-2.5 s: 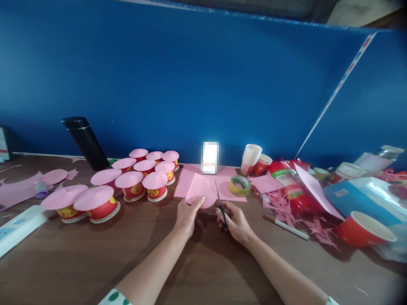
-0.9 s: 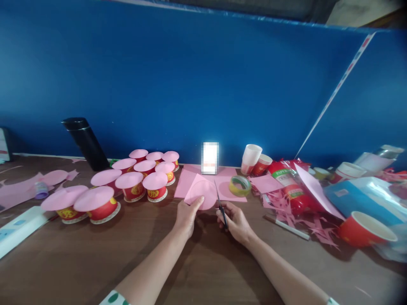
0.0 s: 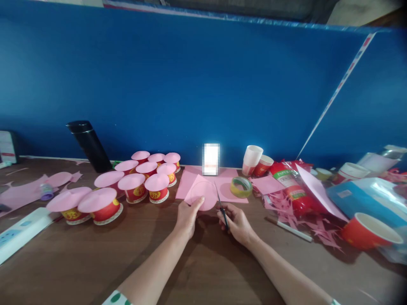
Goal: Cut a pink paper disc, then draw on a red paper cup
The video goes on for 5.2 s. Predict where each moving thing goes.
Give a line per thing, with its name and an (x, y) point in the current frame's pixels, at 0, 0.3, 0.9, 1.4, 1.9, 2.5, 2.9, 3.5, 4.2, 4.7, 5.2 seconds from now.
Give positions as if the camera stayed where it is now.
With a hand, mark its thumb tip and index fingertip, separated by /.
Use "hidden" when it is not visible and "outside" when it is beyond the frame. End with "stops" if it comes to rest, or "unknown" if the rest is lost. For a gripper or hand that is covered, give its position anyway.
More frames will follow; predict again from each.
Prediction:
black-handled scissors: (221, 208) (222, 208) (221, 208) (221, 208) (222, 207) (222, 207) (221, 208) (220, 208) (229, 207) (228, 209) (230, 206)
left hand: (205, 197)/(205, 195) (204, 196)/(204, 195) (203, 196)/(202, 194) (203, 196)/(203, 194) (205, 197)/(204, 196) (203, 196)/(203, 195) (203, 197)/(201, 194) (200, 194)/(199, 191) (200, 197)/(197, 191) (203, 199)/(201, 194) (202, 200)/(199, 197)
right hand: (218, 212)/(217, 208) (218, 212)/(217, 209) (218, 212)/(217, 209) (218, 212)/(216, 208) (219, 212)/(217, 208) (219, 211)/(217, 208) (218, 212)/(217, 209) (218, 213)/(216, 209) (223, 209)/(224, 208) (226, 211)/(225, 210) (228, 212)/(226, 208)

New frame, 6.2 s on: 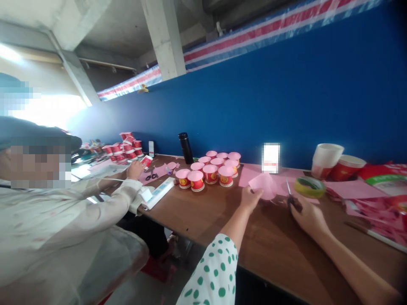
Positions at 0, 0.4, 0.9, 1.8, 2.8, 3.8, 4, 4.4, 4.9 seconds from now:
right hand: (289, 202)/(289, 198) (286, 203)/(286, 199) (286, 203)/(286, 199) (283, 201)/(280, 195) (282, 201)/(277, 198) stops

